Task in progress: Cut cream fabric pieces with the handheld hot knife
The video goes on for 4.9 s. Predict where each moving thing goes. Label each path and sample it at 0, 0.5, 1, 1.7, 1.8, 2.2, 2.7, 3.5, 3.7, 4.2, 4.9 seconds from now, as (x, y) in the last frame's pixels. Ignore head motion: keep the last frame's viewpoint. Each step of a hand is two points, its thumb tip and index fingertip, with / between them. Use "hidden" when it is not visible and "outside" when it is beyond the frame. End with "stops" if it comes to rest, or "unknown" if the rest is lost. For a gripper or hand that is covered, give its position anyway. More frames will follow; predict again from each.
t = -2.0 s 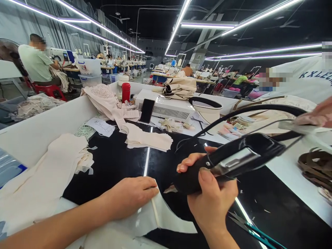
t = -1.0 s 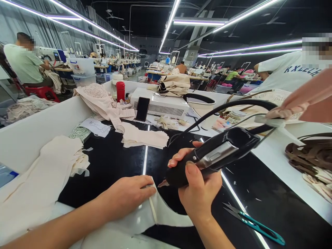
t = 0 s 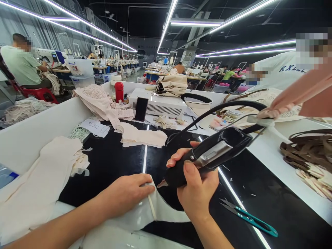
black handheld hot knife: (207, 156) (209, 160) (253, 184) (227, 171) (214, 167) (206, 165) (212, 168) (266, 194) (260, 190) (233, 180) (221, 174)
cream fabric piece: (145, 211) (145, 210) (150, 213) (148, 214) (148, 214) (147, 214) (149, 213) (137, 194) (138, 194) (135, 193) (134, 194)
left hand: (146, 190)/(152, 192) (146, 188)/(152, 191) (154, 198)/(158, 199) (148, 198)/(154, 200) (147, 197)/(154, 200) (146, 198)/(155, 200) (145, 198)/(154, 200) (160, 209)/(165, 210) (161, 212)/(165, 212) (155, 212)/(165, 212) (156, 210)/(165, 210)
right hand: (181, 156)/(191, 144) (183, 158)/(192, 148) (210, 176)/(218, 162) (192, 167)/(201, 158) (184, 164)/(192, 158) (179, 163)/(187, 160) (185, 166)/(194, 160) (210, 184)/(226, 171) (209, 181)/(224, 168) (193, 175)/(204, 169) (188, 169)/(198, 166)

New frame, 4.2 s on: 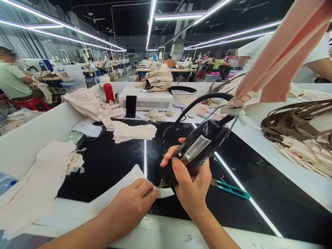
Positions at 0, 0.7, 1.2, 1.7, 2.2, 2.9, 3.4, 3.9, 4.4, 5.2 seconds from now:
black handheld hot knife: (195, 151) (187, 149) (206, 131) (202, 121) stops
cream fabric piece: (127, 181) (126, 181) (150, 193) (136, 170) (133, 130) stops
cream fabric piece: hidden hidden hidden hidden hidden hidden (57, 178) (55, 180) (105, 179) (114, 174)
left hand: (149, 197)/(158, 195) (149, 194)/(158, 193) (149, 182)/(150, 184) (143, 142)/(145, 142) (128, 117)/(126, 115) (119, 127)/(117, 124) (73, 147)/(70, 145) (69, 143)/(71, 146) (109, 167)/(112, 172) (113, 162)/(117, 169)
right hand: (169, 155)/(179, 149) (165, 151)/(174, 147) (190, 154)/(211, 136) unknown

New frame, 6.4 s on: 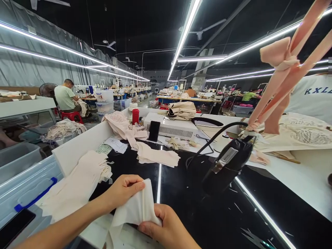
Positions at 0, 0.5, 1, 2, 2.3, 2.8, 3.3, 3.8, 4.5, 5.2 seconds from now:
black handheld hot knife: (228, 165) (228, 165) (228, 165) (228, 165) (244, 174) (237, 189) (230, 196) (234, 203) (241, 207) (246, 209)
cream fabric piece: (135, 207) (143, 187) (159, 196) (157, 207) (158, 206) (158, 206) (158, 205) (158, 205) (161, 208) (162, 208)
left hand: (147, 182)/(141, 193) (151, 176)/(152, 177) (163, 229)/(158, 208) (161, 239)/(168, 232) (157, 245)/(169, 237) outside/(172, 240) outside/(173, 245) outside/(173, 248) (160, 232)/(168, 221) (158, 233)/(168, 224)
right hand: (139, 227)/(147, 230) (156, 192)/(157, 200) (182, 186)/(165, 176) (225, 219)/(242, 195) (213, 179)/(229, 169) (209, 191)/(220, 174) (205, 206)/(213, 182) (209, 212)/(216, 185) (219, 208)/(221, 187) (224, 210)/(225, 188)

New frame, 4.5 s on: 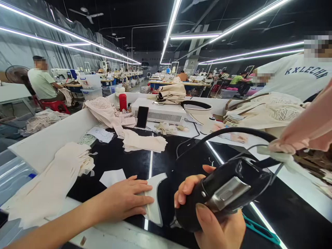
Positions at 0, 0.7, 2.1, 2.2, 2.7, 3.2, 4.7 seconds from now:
left hand: (145, 213)/(153, 202) (143, 215)/(153, 205) (156, 224)/(153, 230) (155, 223)/(153, 229) (156, 215)/(155, 219) (155, 212)/(156, 217) (149, 226)/(154, 220)
right hand: (199, 195)/(204, 170) (204, 196)/(208, 171) (187, 205)/(197, 173) (186, 203)/(195, 173) (183, 203)/(194, 173) stops

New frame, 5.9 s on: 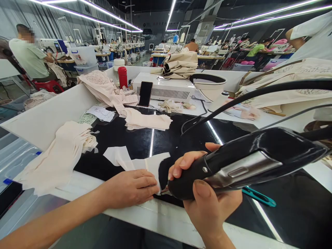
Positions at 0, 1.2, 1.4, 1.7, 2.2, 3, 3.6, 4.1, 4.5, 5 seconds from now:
black handheld hot knife: (244, 165) (252, 166) (264, 142) (245, 136) (233, 134) (222, 132) (227, 139) (228, 140) (232, 140) (218, 135)
cream fabric piece: (146, 166) (148, 172) (151, 175) (144, 185) (141, 186) (141, 186) (144, 189) (147, 187) stops
left hand: (154, 194)/(158, 189) (150, 201)/(155, 194) (152, 192)/(158, 188) (167, 174)/(173, 171) (166, 173)/(170, 170) (167, 174)/(170, 170) (166, 174)/(170, 171) (162, 173)/(166, 172) (156, 173)/(161, 176) (157, 173)/(161, 176)
right hand: (194, 173)/(207, 146) (204, 168)/(218, 145) (223, 143)/(237, 134) (209, 136)/(221, 135) (200, 136)/(214, 131) (195, 133)/(206, 131) (197, 138)/(210, 134) (197, 140)/(209, 137) (199, 142)/(213, 134) (193, 134)/(205, 126)

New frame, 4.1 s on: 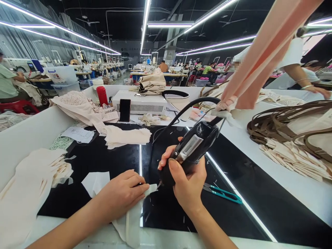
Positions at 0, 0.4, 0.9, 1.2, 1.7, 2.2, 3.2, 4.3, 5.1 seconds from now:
black handheld hot knife: (189, 151) (191, 151) (181, 148) (179, 148) (188, 149) (187, 152) (193, 156) (199, 170) (201, 173)
cream fabric piece: (131, 213) (132, 213) (134, 214) (134, 215) (135, 214) (132, 216) (130, 218) (123, 187) (125, 183)
left hand: (145, 192)/(149, 189) (139, 193)/(145, 195) (140, 192)/(145, 195) (140, 193)/(146, 196) (139, 194)/(144, 196) (140, 193)/(146, 195) (130, 192)/(143, 188) (127, 201)/(140, 192) (151, 232)/(150, 196)
right hand: (166, 155)/(176, 150) (168, 156)/(179, 147) (162, 149)/(171, 140) (159, 151)/(169, 139) (166, 151)/(176, 140) (165, 157)/(175, 142) (167, 160)/(180, 146) (163, 173)/(182, 161) (166, 178)/(183, 159)

